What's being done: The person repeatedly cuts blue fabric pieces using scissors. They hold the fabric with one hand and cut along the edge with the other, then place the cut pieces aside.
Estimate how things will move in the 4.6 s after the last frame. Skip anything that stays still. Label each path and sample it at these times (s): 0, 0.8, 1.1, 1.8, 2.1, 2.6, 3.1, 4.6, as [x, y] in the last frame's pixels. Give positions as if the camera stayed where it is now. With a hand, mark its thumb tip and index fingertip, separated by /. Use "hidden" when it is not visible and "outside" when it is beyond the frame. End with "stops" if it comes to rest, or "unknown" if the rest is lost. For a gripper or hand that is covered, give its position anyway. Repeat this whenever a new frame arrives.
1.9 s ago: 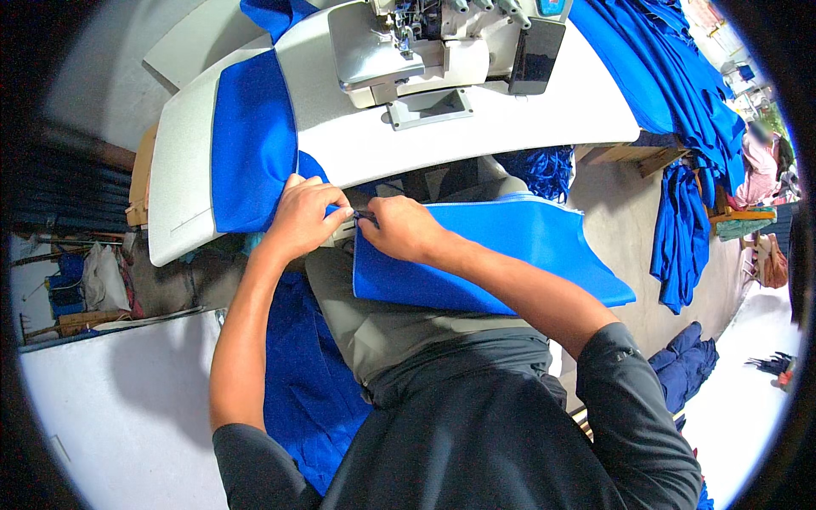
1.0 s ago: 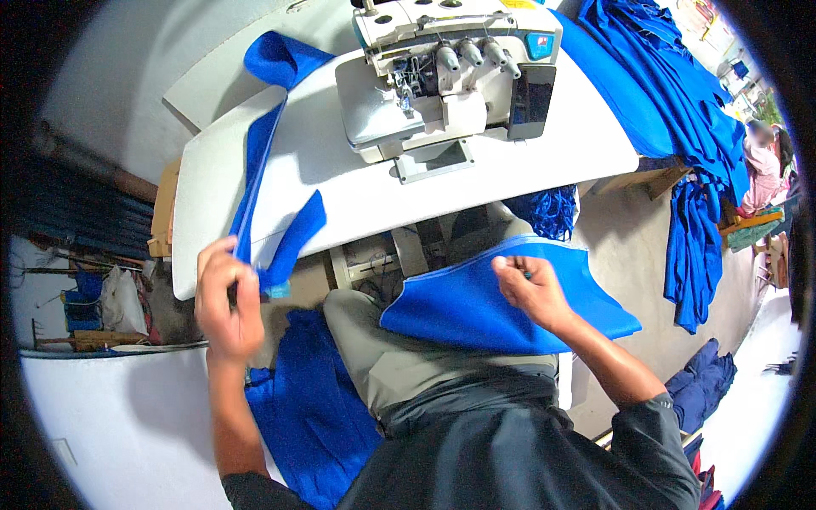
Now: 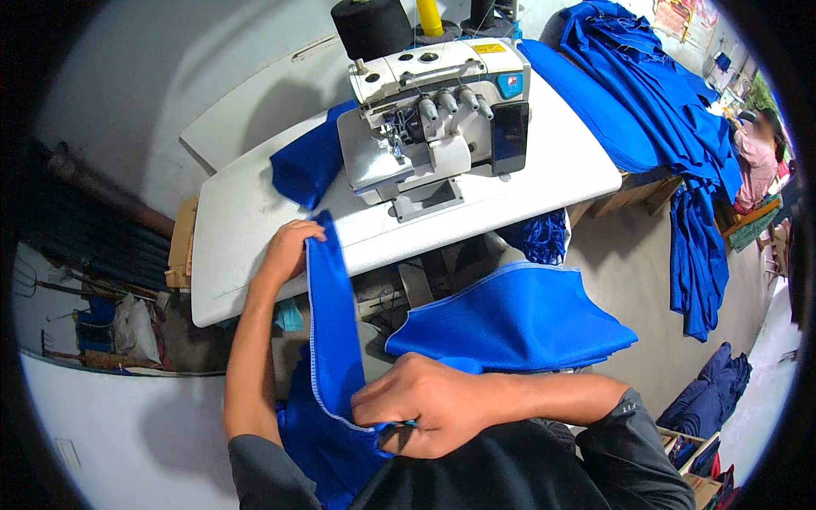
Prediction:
small black thread snips: [405, 423] [669, 321] [673, 318] [620, 298] [605, 293] [588, 286] hidden [457, 359]
blue fabric piece: [334, 338] [416, 434] [450, 443] [518, 324] [501, 319] [489, 323] [526, 315] [526, 315]
blue fabric piece: [309, 163] [247, 258] [245, 268] [311, 255] [304, 274] [297, 252] [296, 254] [301, 245]
left hand: [311, 247]/[317, 242] [140, 453]/[150, 438] [121, 451]/[131, 452] [381, 295]/[366, 298] [393, 303]/[381, 302] [357, 299]/[352, 297] [366, 300]/[362, 297] [359, 301]/[353, 300]
right hand: [390, 437]/[376, 423] [631, 326]/[644, 338] [639, 326]/[650, 338] [639, 272]/[636, 270] [590, 290]/[592, 287] [588, 294]/[590, 291] [457, 286]/[462, 292] [455, 367]/[463, 355]

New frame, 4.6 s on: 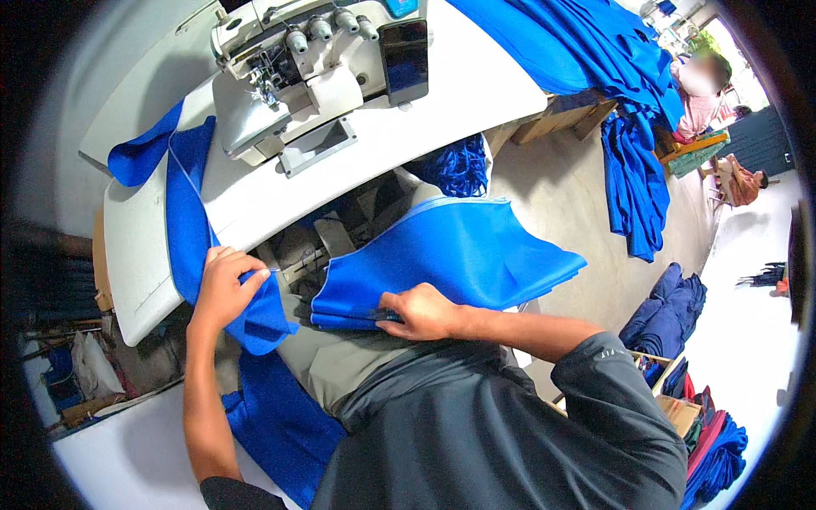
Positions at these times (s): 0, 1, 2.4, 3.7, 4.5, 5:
small black thread snips: [386, 315] hidden [514, 200] [439, 277] [498, 279] [408, 268]
blue fabric piece: [192, 227] [451, 342] [419, 266] [408, 265] stops
blue fabric piece: [140, 156] [188, 173] [186, 187] [187, 190] [185, 201] [185, 212]
left hand: [264, 273]/[259, 273] [242, 209]/[242, 226] [268, 265]/[264, 264] [269, 263]/[264, 264] [269, 261]/[265, 262] [276, 258]/[275, 260]
right hand: [385, 324]/[391, 309] [638, 345]/[624, 344] [509, 214]/[513, 207] [439, 289]/[434, 257] [488, 283]/[492, 268] [359, 257]/[371, 257]

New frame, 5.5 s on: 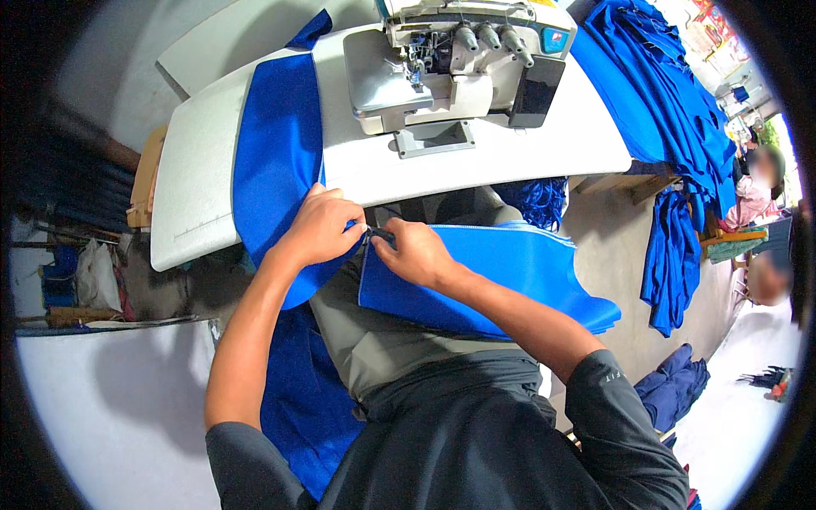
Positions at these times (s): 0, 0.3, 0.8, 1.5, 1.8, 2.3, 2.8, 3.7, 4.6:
small black thread snips: [380, 233] [379, 232] [374, 232] [503, 301] [484, 280] [613, 380] [593, 306] [576, 260] [381, 238]
blue fabric piece: [278, 153] [284, 150] [285, 150] [600, 45] [491, 133] [430, 343] [661, 283] [476, 279] [571, 270]
blue fabric piece: [310, 29] [310, 29] [310, 29] [310, 29] [310, 29] [256, 104] [274, 132] [298, 140] [283, 153]
left hand: [361, 229]/[357, 228] [361, 228]/[356, 227] [362, 228]/[357, 227] [383, 269]/[376, 271] [458, 235]/[447, 239] [267, 147]/[249, 135] [302, 196]/[290, 217] [352, 232]/[348, 231] [361, 232]/[357, 230]
right hand: [375, 242]/[391, 237] [374, 240]/[390, 237] [375, 241]/[389, 241] [469, 315]/[454, 281] [456, 293]/[447, 293] [587, 401]/[569, 402] [666, 299]/[653, 296] [572, 259]/[577, 259] [378, 245]/[393, 242]

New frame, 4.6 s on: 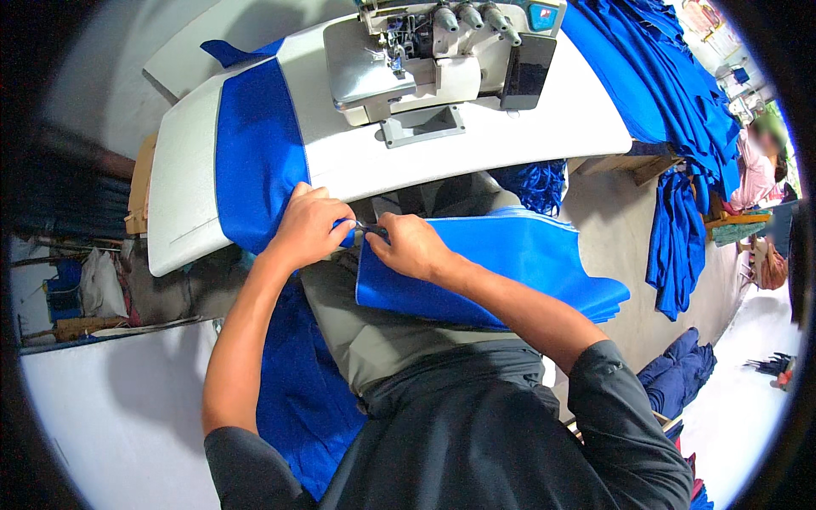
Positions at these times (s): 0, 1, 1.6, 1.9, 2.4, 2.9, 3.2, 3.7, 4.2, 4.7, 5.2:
small black thread snips: [372, 229] [506, 256] [555, 260] [565, 261] [575, 262] [576, 235] [576, 216] [568, 309] [573, 323] [491, 282] [381, 229]
blue fabric piece: [260, 153] [270, 148] [581, 342] [520, 260] [468, 265] [478, 267] [475, 264] [478, 265] [477, 270] [475, 268] [489, 256]
blue fabric piece: [233, 52] [233, 52] [274, 121] [272, 127] [272, 126] [273, 132] [273, 137] [272, 137] [273, 136] [272, 138] [269, 141]
left hand: [351, 225]/[347, 223] [353, 236]/[351, 232] [325, 175]/[317, 191] [345, 184]/[322, 199] [336, 217]/[331, 215] [344, 225]/[341, 223] [345, 224]/[342, 224] [343, 222]/[338, 221] [344, 220]/[339, 221] [346, 225]/[342, 224] [350, 223]/[346, 222]
right hand: [370, 237]/[386, 233] [455, 285]/[444, 225] [696, 395]/[656, 379] [619, 242]/[616, 242] [569, 266]/[572, 263] [585, 227]/[588, 227] [568, 220]/[574, 208] [573, 319]/[565, 300] [566, 334]/[566, 316] [573, 254]/[568, 267] [376, 237]/[394, 236]

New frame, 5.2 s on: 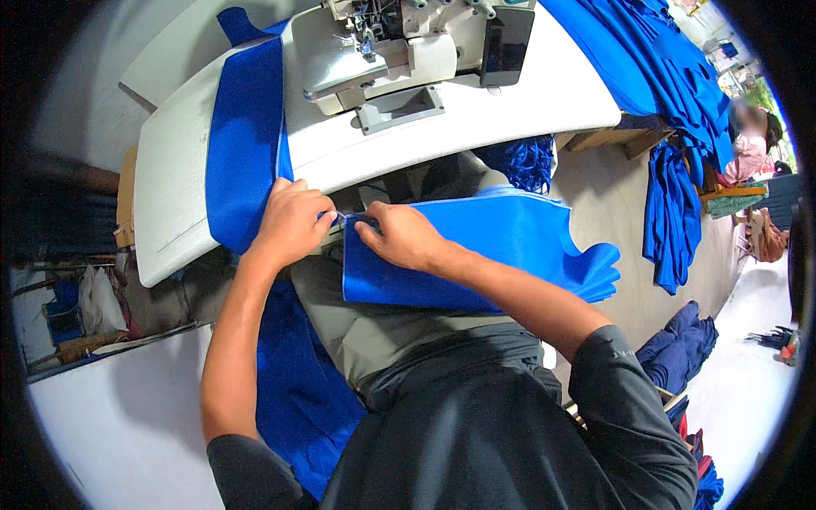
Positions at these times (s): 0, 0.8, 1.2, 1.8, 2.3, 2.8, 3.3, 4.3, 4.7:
small black thread snips: [366, 219] [350, 217] [362, 226] [511, 264] [581, 326] [571, 259] [565, 236] [358, 214] [351, 214]
blue fabric piece: [245, 140] [245, 141] [247, 139] [232, 177] [420, 267] [476, 252] [448, 254] [491, 250] [491, 250]
blue fabric piece: [240, 25] [240, 25] [240, 25] [240, 25] [240, 25] [253, 124] [251, 123] [245, 140] [244, 139]
left hand: [333, 216]/[328, 215] [336, 217]/[330, 215] [333, 217]/[327, 215] [254, 256]/[252, 256] [416, 198]/[412, 207] [325, 183]/[303, 200] [318, 210]/[312, 208] [338, 214]/[332, 211] [337, 214]/[332, 212]
right hand: [361, 229]/[379, 226] [352, 225]/[365, 223] [357, 236]/[372, 231] [469, 280]/[451, 253] [549, 329]/[544, 323] [604, 225]/[601, 220] [560, 242]/[565, 239] [358, 225]/[375, 221] [353, 224]/[369, 220]

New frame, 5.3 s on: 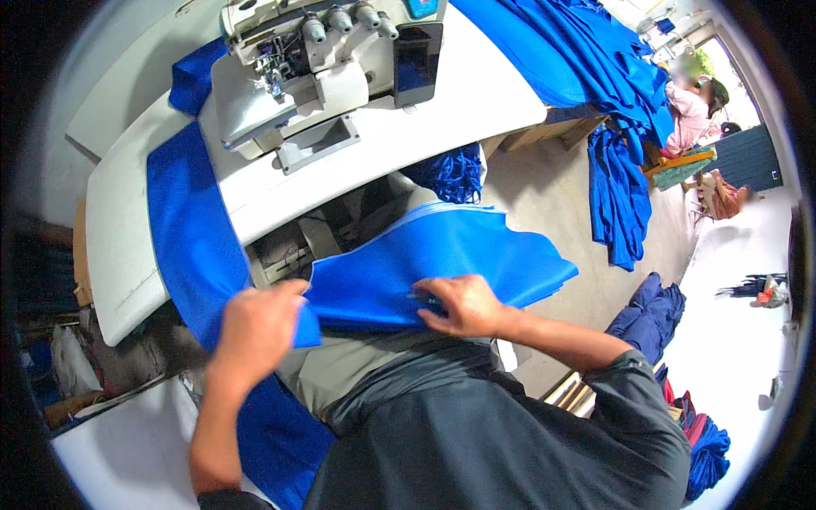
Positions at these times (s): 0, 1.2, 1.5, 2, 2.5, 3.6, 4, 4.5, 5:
small black thread snips: [427, 300] [487, 276] [488, 273] [480, 274] stops
blue fabric piece: [198, 240] [260, 270] stops
left hand: [302, 302]/[306, 289] [372, 301]/[366, 286] stops
right hand: [424, 312]/[420, 286] [482, 274]/[486, 271] [481, 273]/[485, 269] [475, 276]/[476, 264] stops

